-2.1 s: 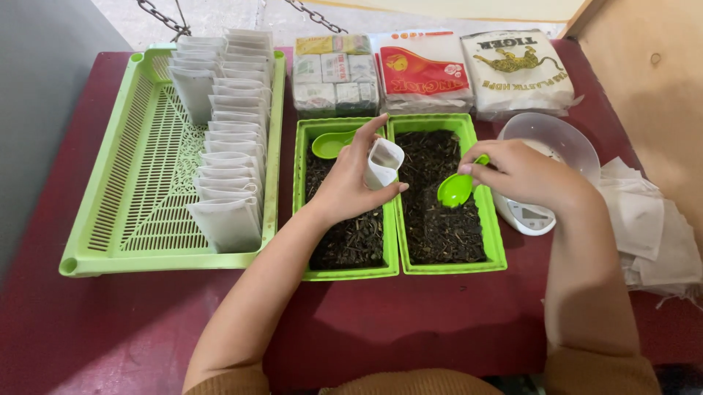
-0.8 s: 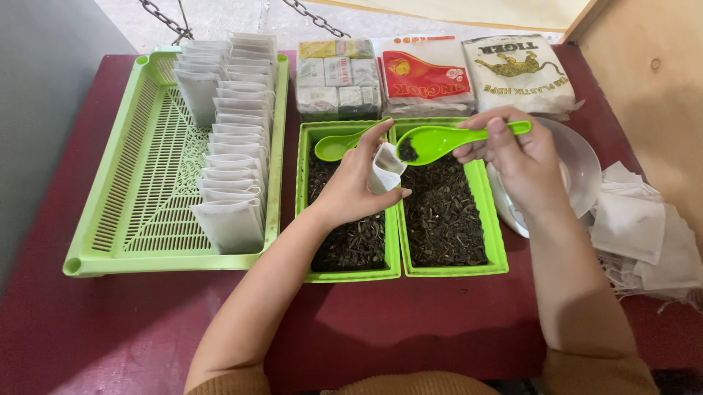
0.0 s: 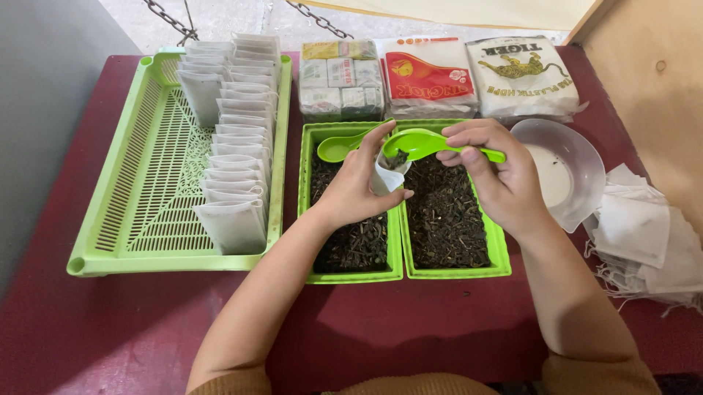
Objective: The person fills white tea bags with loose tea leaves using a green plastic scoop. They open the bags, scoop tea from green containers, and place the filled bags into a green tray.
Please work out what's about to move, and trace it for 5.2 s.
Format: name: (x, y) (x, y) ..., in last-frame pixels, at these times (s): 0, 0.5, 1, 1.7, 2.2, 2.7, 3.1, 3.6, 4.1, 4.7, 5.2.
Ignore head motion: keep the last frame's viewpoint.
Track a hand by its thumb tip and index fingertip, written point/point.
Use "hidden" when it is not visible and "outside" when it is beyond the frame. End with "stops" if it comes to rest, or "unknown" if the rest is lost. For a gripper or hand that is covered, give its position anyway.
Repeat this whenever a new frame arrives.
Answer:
green plastic scoop: (436, 143) (433, 142) (476, 193) (473, 203) (453, 179) (460, 181) (475, 168) (472, 146) (441, 143) (436, 143) (434, 143)
right hand: (465, 147)/(450, 145) (463, 168)/(447, 155) (466, 171)/(474, 185) (469, 191)/(471, 207) (464, 165)/(455, 174) (458, 160)/(461, 176) (491, 125)/(485, 153) (533, 107)/(495, 134) (485, 134)/(458, 139) (473, 144)/(452, 147) (466, 154)/(448, 153)

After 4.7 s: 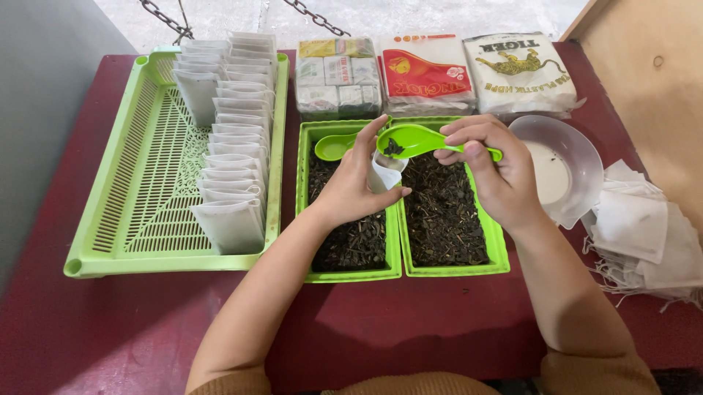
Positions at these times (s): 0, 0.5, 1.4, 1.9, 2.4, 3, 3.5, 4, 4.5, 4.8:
green plastic scoop: (433, 139) (431, 140) (458, 132) (441, 137) (449, 136) stops
white tea bag: (386, 172) (386, 173) (386, 165) (379, 160) (402, 172) (401, 152) (401, 153) (402, 153) (397, 147) (398, 158)
left hand: (406, 190)/(386, 111) (405, 192)/(385, 113) (409, 192)/(378, 115) (408, 187)/(367, 110) (424, 222)/(386, 118) (403, 183)/(380, 111) (400, 183)/(388, 121) (401, 187)/(392, 128) (407, 187)/(391, 130) (402, 189)/(396, 128)
right hand: (470, 141)/(449, 144) (463, 150)/(445, 150) (484, 111)/(471, 121) (453, 126)/(477, 88) (400, 200)/(389, 185) (411, 186)/(401, 165) (410, 180)/(406, 171) (405, 181)/(400, 167) (407, 187)/(401, 164) (404, 191)/(401, 165)

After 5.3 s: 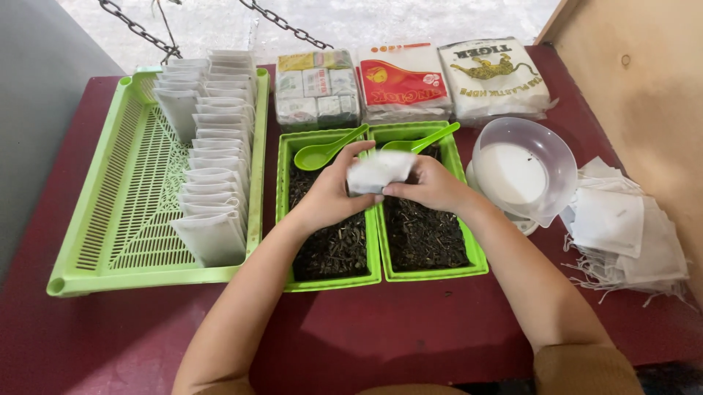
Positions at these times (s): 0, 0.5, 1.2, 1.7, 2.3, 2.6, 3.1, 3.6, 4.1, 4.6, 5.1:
white tea bag: (380, 172) (374, 166) (376, 167) (382, 162) (383, 162) (382, 164) (378, 167) (373, 165) (378, 157) (384, 153) (384, 149)
left hand: (380, 203)/(375, 145) (382, 191)/(373, 145) (375, 188)/(369, 139) (376, 187)/(363, 139) (377, 193)/(368, 144) (374, 191)/(367, 142) (375, 197)/(375, 147) (383, 185)/(369, 176) (381, 183)/(368, 157) (375, 176)/(366, 168) (367, 171)/(364, 174)
right hand: (383, 191)/(377, 175) (384, 186)/(379, 177) (382, 189)/(374, 172) (386, 187)/(378, 175) (384, 193)/(378, 174) (382, 197)/(375, 177) (383, 198)/(376, 182) (385, 195)/(376, 180) (386, 191)/(379, 174) (386, 173)/(382, 171) (387, 177)/(381, 168)

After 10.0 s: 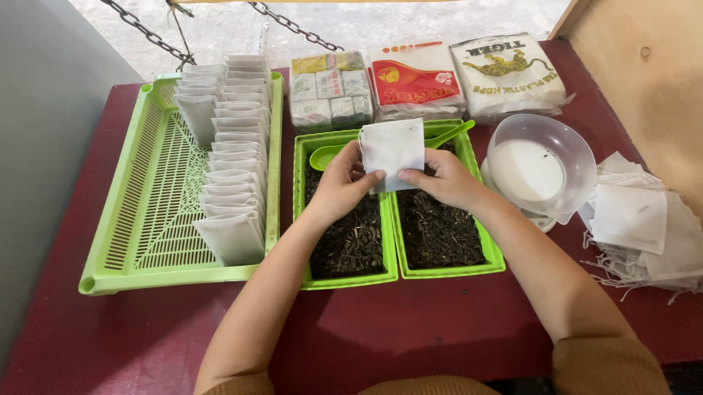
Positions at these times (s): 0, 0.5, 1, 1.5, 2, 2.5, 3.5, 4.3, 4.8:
white tea bag: (392, 154) (394, 154) (394, 149) (390, 145) (392, 145) (390, 148) (399, 157) (542, 148) (552, 153)
left hand: (383, 173)/(376, 160) (389, 180)/(376, 152) (392, 180)/(381, 157) (389, 178)/(383, 168) (391, 181)/(383, 166) (389, 189)/(384, 167) (390, 186)/(384, 166) (509, 149)/(495, 143) (534, 143)/(537, 126)
right hand: (401, 173)/(396, 165) (400, 176)/(394, 167) (396, 178)/(394, 176) (397, 183)/(390, 174) (396, 184)/(392, 172) (399, 183)/(393, 171) (403, 181)/(395, 172) (554, 148)/(543, 130) (563, 155)/(556, 146)

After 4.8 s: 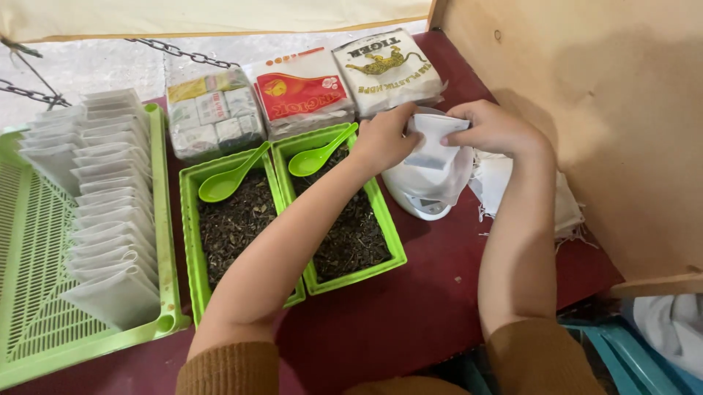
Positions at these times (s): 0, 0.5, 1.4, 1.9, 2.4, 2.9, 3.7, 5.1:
white tea bag: (435, 143) (427, 139) (427, 139) (427, 139) (428, 139) (419, 140) (330, 179) (243, 245)
left hand: (416, 137)/(418, 119) (406, 125)/(412, 96) (411, 138)/(423, 124) (411, 138)/(423, 121) (412, 142)/(420, 122) (406, 138)/(413, 103) (322, 158)/(319, 151) (229, 241)/(224, 238)
right hand: (444, 143)/(438, 135) (461, 111)/(462, 88) (453, 119)/(452, 99) (450, 120)/(449, 101) (440, 122)/(442, 111) (439, 119)/(436, 112) (345, 166)/(335, 152) (262, 232)/(267, 232)

